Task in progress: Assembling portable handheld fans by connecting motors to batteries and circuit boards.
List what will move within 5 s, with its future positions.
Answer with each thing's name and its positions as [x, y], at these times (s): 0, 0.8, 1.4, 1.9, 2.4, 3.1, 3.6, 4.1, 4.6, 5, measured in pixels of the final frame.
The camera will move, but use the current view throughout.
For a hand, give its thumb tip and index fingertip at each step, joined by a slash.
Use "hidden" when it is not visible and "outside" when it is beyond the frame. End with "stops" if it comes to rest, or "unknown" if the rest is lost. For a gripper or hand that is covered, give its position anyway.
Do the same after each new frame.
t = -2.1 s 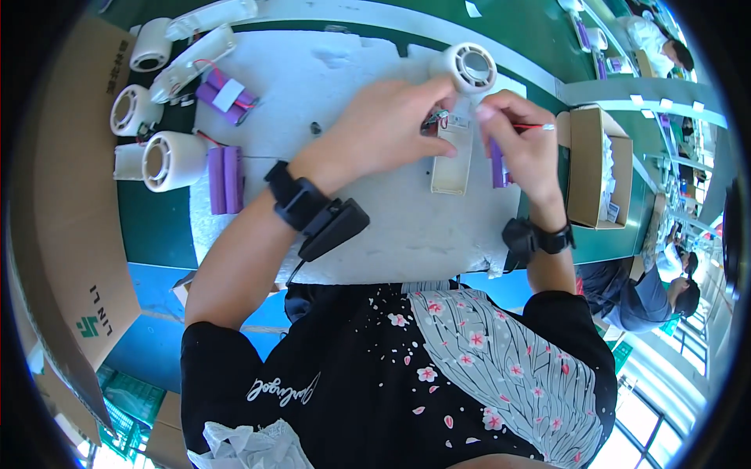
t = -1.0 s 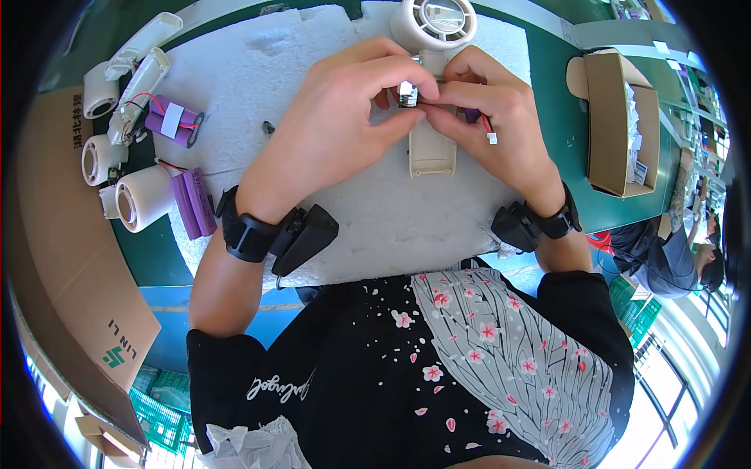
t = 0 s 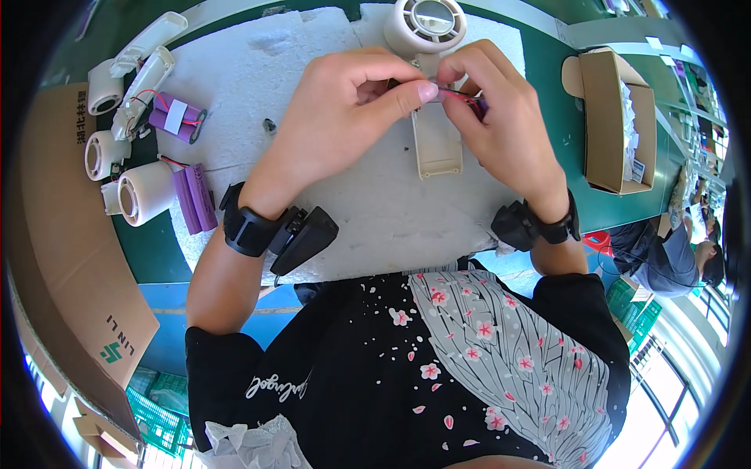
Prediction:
small green circuit board: hidden hidden [399, 80] [402, 73] [410, 73] [425, 79] stops
left hand: [429, 99]/[424, 93] [413, 94]/[419, 84] [403, 105]/[422, 70] [402, 99]/[413, 57] [403, 96]/[420, 57] [411, 97]/[424, 67] [405, 94]/[416, 69] [400, 91]/[414, 65] [393, 90]/[410, 70] [395, 88]/[407, 70]
right hand: [451, 94]/[451, 72] [434, 93]/[431, 87] [431, 102]/[431, 89] [430, 99]/[430, 85] [429, 103]/[428, 90] [433, 97]/[430, 55] [429, 93]/[427, 52] [429, 92]/[428, 55] stops

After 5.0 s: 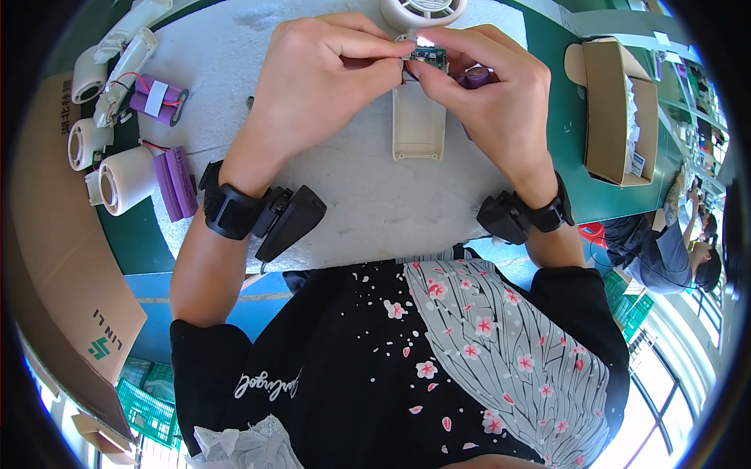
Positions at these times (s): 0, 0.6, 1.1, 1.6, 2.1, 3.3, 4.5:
white handheld fan housing: [420, 76] [422, 75] [420, 77] [423, 77] [403, 63] [404, 41] [408, 43]
purple battery pack: [475, 84] [482, 98] [483, 91] [478, 117] [475, 75] [458, 63] [451, 60]
small green circuit board: [427, 55] [423, 64] [423, 64] [421, 74] [406, 43] [399, 49] [400, 45]
left hand: [390, 64]/[404, 46] [408, 88]/[422, 41] [410, 87]/[423, 41] [400, 67]/[423, 50] [387, 63]/[413, 31] [383, 62]/[406, 35] [382, 61]/[407, 33]
right hand: [423, 67]/[421, 33] [433, 67]/[434, 49] [435, 69]/[437, 51] [436, 71]/[447, 60] [460, 86]/[462, 49] [474, 76]/[476, 71] [472, 70]/[479, 68]

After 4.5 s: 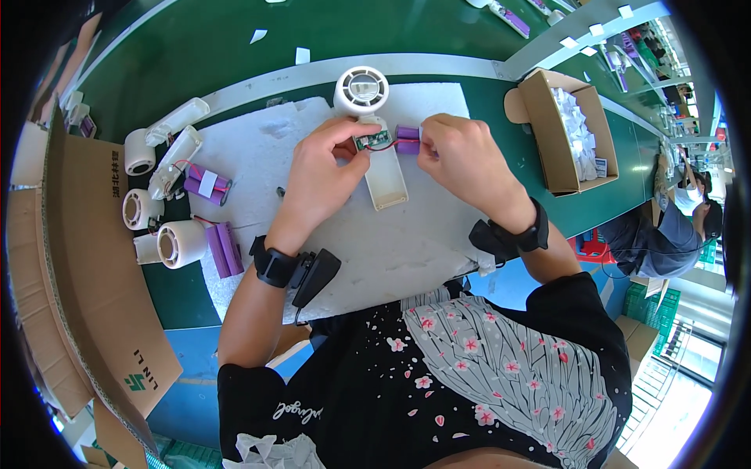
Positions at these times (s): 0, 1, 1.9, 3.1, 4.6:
white handheld fan housing: [375, 138] [374, 138] [377, 140] [372, 138] [357, 75]
purple battery pack: [413, 141] [421, 171] [423, 165] [387, 177] [372, 112]
left hand: [363, 154]/[376, 129] [362, 157]/[377, 130] [376, 157]/[383, 135] [370, 155]/[383, 132] [377, 146]/[369, 105]
right hand: [430, 144]/[435, 141] [427, 192]/[397, 148] [447, 205]/[400, 149] [408, 211]/[395, 179] [400, 133]/[384, 85]

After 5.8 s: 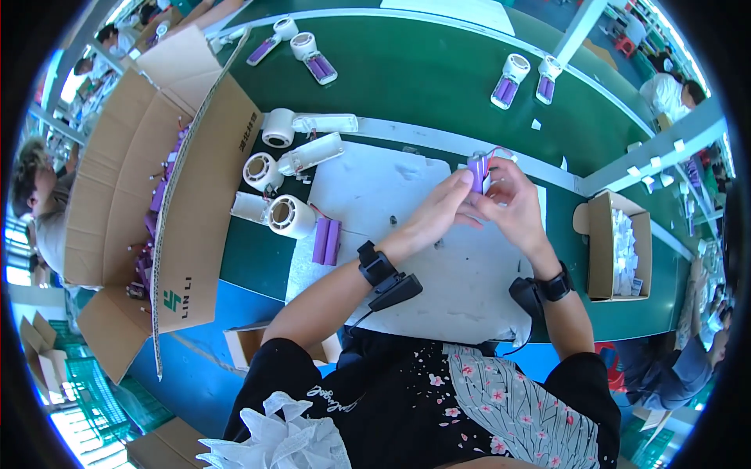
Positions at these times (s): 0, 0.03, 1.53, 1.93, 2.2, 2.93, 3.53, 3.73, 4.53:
purple battery pack: [478, 175] [480, 179] [504, 205] [499, 212] [499, 209] [498, 212] [502, 187] [503, 191] [502, 196]
left hand: [477, 178]/[489, 178] [484, 185]/[492, 181] [487, 224]/[506, 202] [476, 228]/[497, 209] [477, 226]/[498, 210] [482, 224]/[499, 213] [493, 186]/[504, 172] [496, 198]/[503, 175] [485, 220]/[508, 176]
right hand: [472, 196]/[479, 166] [474, 199]/[483, 169] [517, 200]/[521, 201] [513, 207]/[515, 205] [513, 206]/[513, 204] [515, 203]/[510, 204] [499, 209]/[493, 215] [496, 210]/[492, 218] [503, 211]/[496, 222]

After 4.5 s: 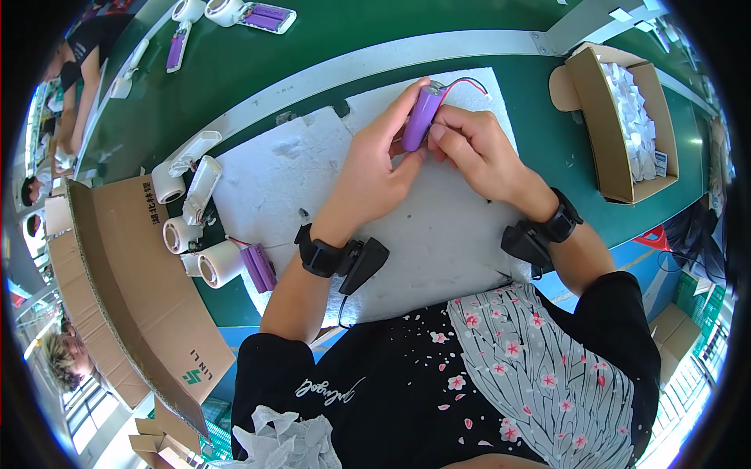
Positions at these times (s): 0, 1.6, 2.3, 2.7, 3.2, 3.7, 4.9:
purple battery pack: [422, 116] [426, 119] [417, 113] [412, 117] [366, 101] [425, 118] [306, 84]
left hand: [419, 151]/[423, 79] [426, 142]/[423, 86] [423, 143]/[409, 81] [415, 144]/[406, 84] [370, 119]/[360, 77] [413, 138]/[426, 96] [324, 94]/[287, 83]
right hand: [438, 131]/[437, 145] [440, 135]/[440, 152] [441, 128]/[440, 142] [438, 134]/[437, 137] [542, 51]/[535, 42] [453, 103]/[443, 89] outside

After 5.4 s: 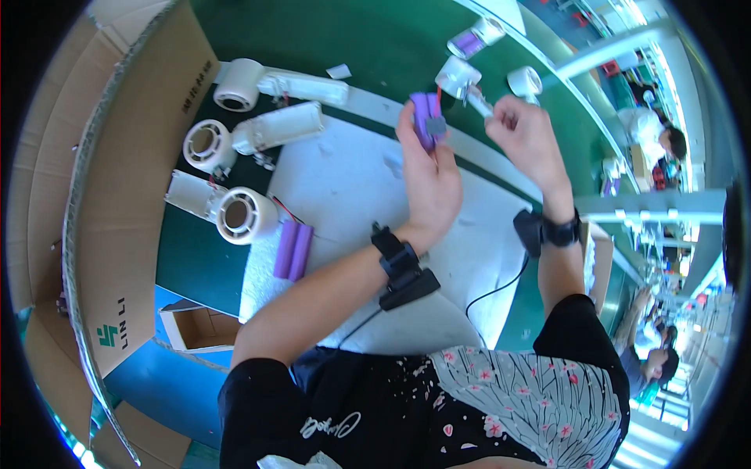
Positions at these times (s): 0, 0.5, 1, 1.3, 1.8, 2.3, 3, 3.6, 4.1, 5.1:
purple battery pack: [427, 120] [518, 146] [487, 245] [487, 252] [480, 263] [504, 254] [497, 253] [503, 264] [504, 253] [496, 263]
white handheld fan housing: [468, 89] [479, 232] stops
left hand: [438, 138]/[412, 100] [517, 184]/[515, 126] [450, 249]/[461, 224] [453, 254]/[460, 234] [438, 249]/[459, 244] [447, 252]/[463, 242] [469, 262]/[470, 245] [470, 239]/[471, 232] [460, 245]/[461, 237] [443, 251]/[460, 225]
right hand: [490, 121]/[500, 123] [505, 255]/[510, 234] [468, 239]/[479, 231] [462, 251]/[476, 242] [466, 262]/[474, 251] [476, 253]/[484, 244] [475, 251]/[474, 242] [476, 251]/[482, 236] [474, 254]/[477, 241] [462, 256]/[461, 243]

